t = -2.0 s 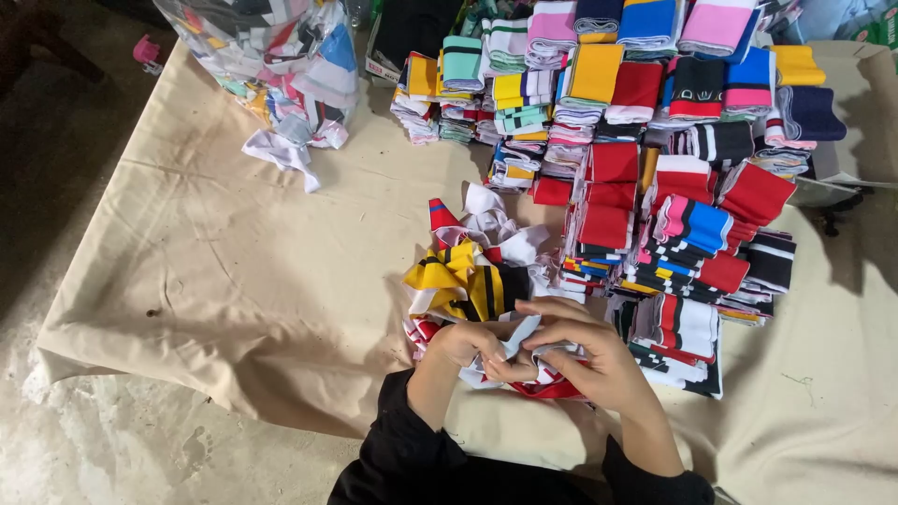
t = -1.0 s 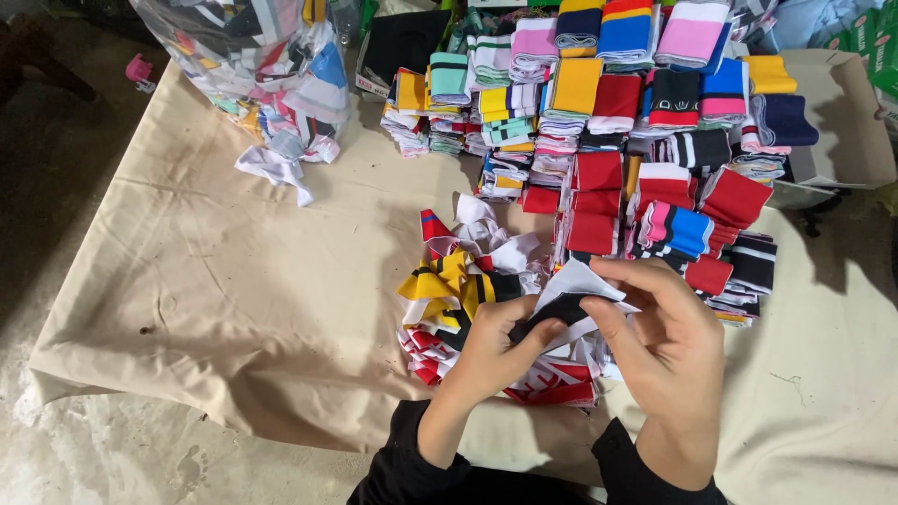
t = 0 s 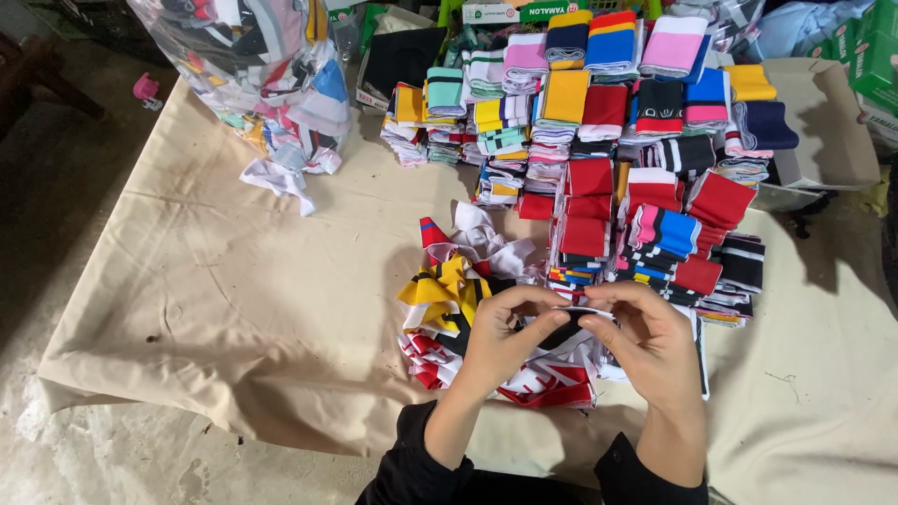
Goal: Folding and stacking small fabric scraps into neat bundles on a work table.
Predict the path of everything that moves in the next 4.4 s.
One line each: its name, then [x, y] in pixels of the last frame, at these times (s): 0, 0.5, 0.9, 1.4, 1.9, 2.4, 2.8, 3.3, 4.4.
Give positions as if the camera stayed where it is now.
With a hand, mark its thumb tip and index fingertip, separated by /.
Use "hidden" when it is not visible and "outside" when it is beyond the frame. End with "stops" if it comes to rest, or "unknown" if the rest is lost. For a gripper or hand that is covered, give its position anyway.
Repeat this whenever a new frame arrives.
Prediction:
black and white fabric strip: [565, 325] [567, 309] [571, 317] [559, 316] [567, 318] [572, 324] [585, 343] [553, 332] [558, 337]
left hand: [569, 316]/[567, 299] [568, 323]/[559, 278] [549, 311]/[547, 312] [545, 302]/[544, 298] [564, 321]/[558, 304] [559, 325]/[559, 319] [574, 354]/[556, 319] [535, 296]/[538, 291] [555, 331]/[556, 314]
right hand: [583, 322]/[587, 292] [576, 306]/[572, 297] [583, 308]/[581, 303] [578, 314]/[570, 311] [589, 320]/[586, 310] [574, 351]/[574, 315] [603, 352]/[598, 335] [587, 319]/[560, 319] [578, 331]/[561, 327]

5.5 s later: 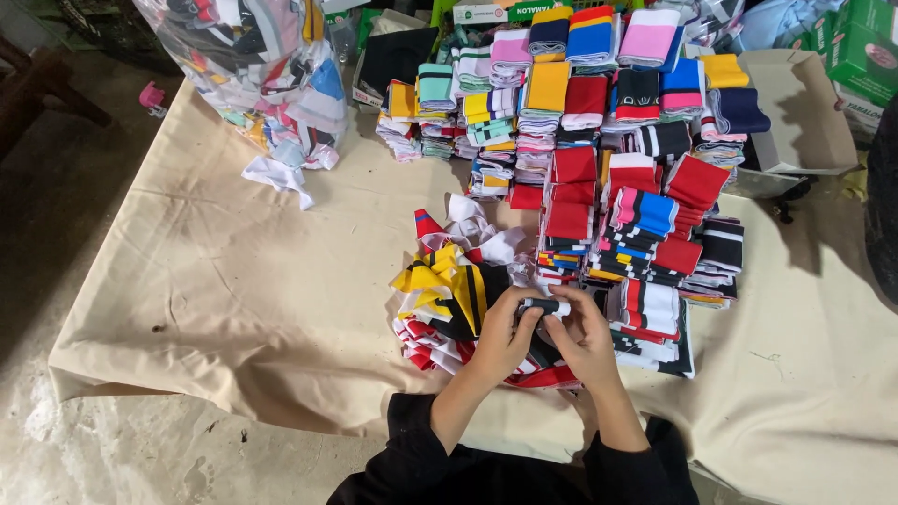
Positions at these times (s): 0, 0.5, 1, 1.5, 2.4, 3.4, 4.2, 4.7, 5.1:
black and white fabric strip: [543, 309] [542, 304] [538, 309] [536, 304] [535, 306] [553, 304] [655, 296] [648, 299] [648, 299]
left hand: [537, 302]/[544, 296] [537, 297]/[541, 280] [534, 301]/[547, 293] [533, 300]/[538, 292] [532, 298]/[540, 278] [551, 312]/[540, 277] [547, 315]/[545, 287] [533, 309]/[538, 288] [433, 289]/[427, 280]
right hand: [547, 314]/[552, 285] [558, 299]/[548, 294] [559, 311]/[536, 304] [547, 313]/[542, 299] [551, 314]/[532, 308] [562, 312]/[558, 301] [668, 307]/[687, 300] [672, 308]/[684, 296] [624, 305]/[618, 292]

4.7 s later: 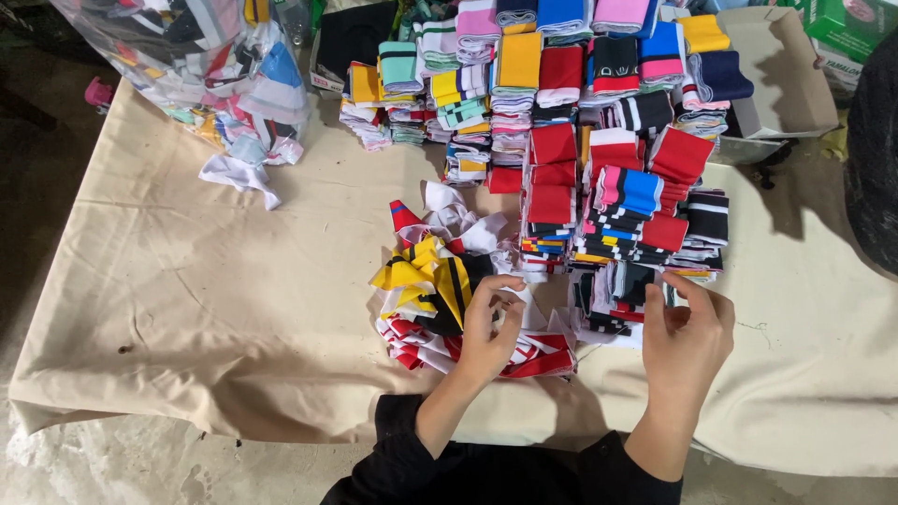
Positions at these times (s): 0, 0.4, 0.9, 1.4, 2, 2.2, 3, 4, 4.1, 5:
yellow fabric strip with black stripe: [410, 274] [412, 267] [439, 270] [493, 284] [454, 284] [474, 299] [457, 293] [486, 316] [490, 312] [563, 332]
left hand: [516, 302]/[519, 281] [410, 291]/[402, 283] [403, 289]/[400, 281] [474, 278]/[486, 274] [461, 274]/[476, 256] [433, 267]/[436, 256] [478, 301]/[474, 274] [402, 310]/[412, 287] [414, 300]/[414, 286] [391, 268]/[381, 261]
right hand: [656, 290]/[669, 278] [609, 294]/[601, 280] [500, 287]/[498, 289] [567, 334]/[560, 338] [507, 331]/[519, 337] [559, 345]/[548, 345] [483, 325]/[490, 336] [557, 309]/[555, 313] [545, 308]/[550, 319] [705, 364]/[674, 374]

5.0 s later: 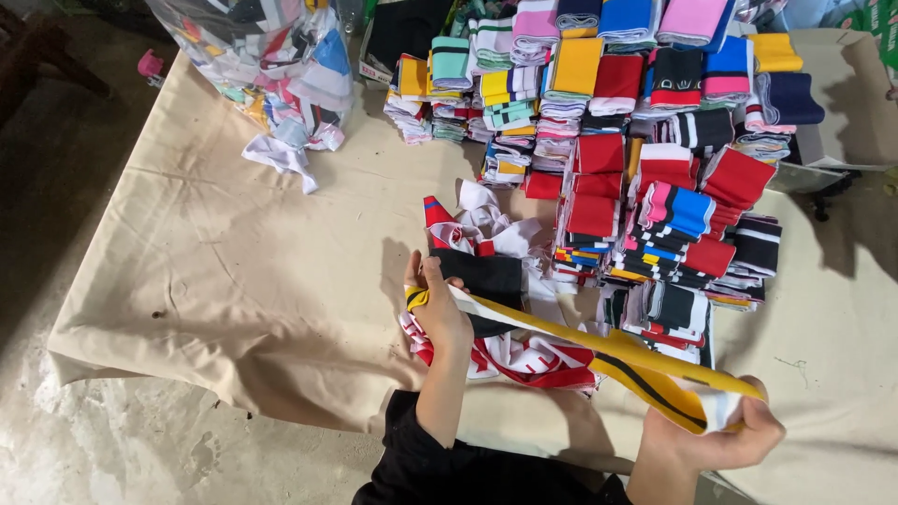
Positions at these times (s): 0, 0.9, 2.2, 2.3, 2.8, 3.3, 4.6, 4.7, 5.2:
yellow fabric strip with black stripe: [596, 344] [520, 321] [539, 323] [538, 324] [536, 317] [533, 316] [540, 315] [543, 315] [534, 277]
left hand: [426, 260]/[415, 252] [512, 317]/[500, 274] [515, 285]/[512, 284] [512, 283]/[508, 283] [506, 278]/[505, 280] [514, 282]/[517, 283] [534, 298]/[540, 290] [532, 296]/[538, 290] [482, 215]/[481, 195]
right hand: [755, 393]/[717, 400] [559, 301]/[552, 336] [573, 319]/[578, 298] [588, 313]/[599, 314] [565, 349]/[569, 322] [546, 331]/[548, 311] [537, 316]/[541, 293] [540, 323]/[539, 306] [556, 326]/[559, 303]

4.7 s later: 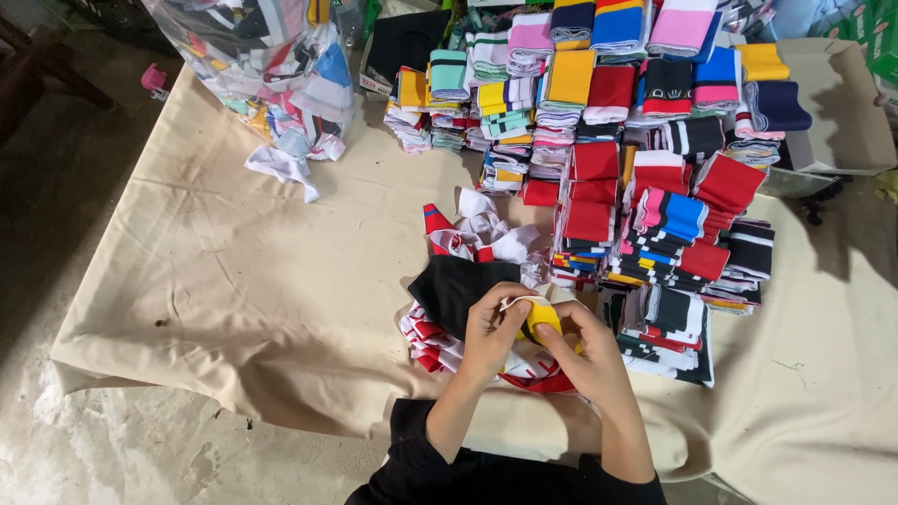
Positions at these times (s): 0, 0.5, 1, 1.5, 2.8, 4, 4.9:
yellow fabric strip with black stripe: [542, 320] [531, 283] [494, 269] [554, 317] [555, 320] [555, 316] [554, 312]
left hand: [530, 302]/[536, 295] [480, 222]/[479, 203] [407, 177]/[401, 162] [562, 275]/[576, 265] [549, 297]/[555, 280] [546, 297]/[560, 289] [557, 305]/[549, 282]
right hand: [539, 328]/[537, 311] [555, 331]/[557, 309] [547, 370]/[555, 328] [559, 319]/[580, 277] [588, 302]/[570, 309] [585, 295]/[560, 290] [576, 303]/[564, 297]

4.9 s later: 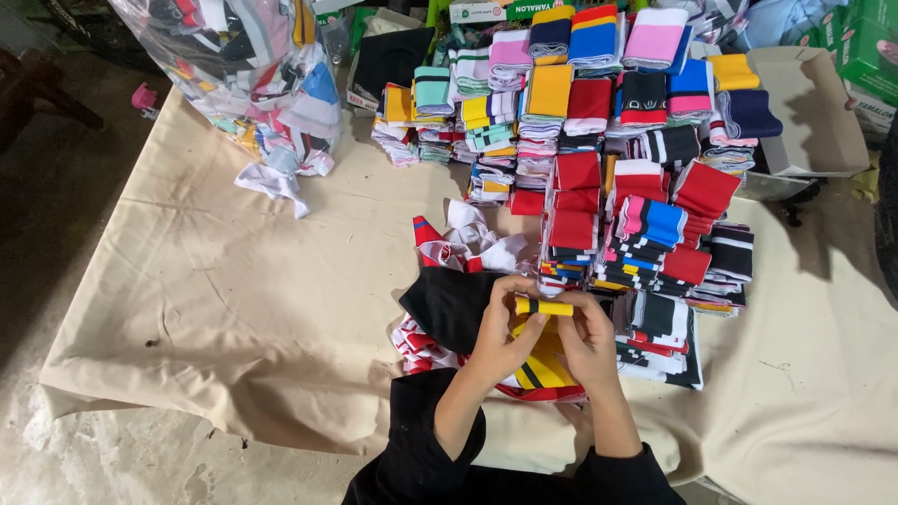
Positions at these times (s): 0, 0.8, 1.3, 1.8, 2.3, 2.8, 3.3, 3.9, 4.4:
left hand: [545, 310]/[536, 288] [536, 294]/[549, 285] [518, 293]/[527, 285] [538, 309]/[539, 293] [537, 306]/[544, 293] [534, 300]/[544, 291] [524, 297]/[534, 287] [524, 300]/[534, 292] [537, 312]/[537, 282]
right hand: [564, 307]/[553, 302] [573, 303]/[550, 303] [552, 316]/[549, 285] [562, 309]/[553, 305] [575, 307]/[563, 322] [573, 305]/[557, 280] [539, 318]/[549, 270] [543, 317]/[543, 296] [562, 312]/[554, 311]

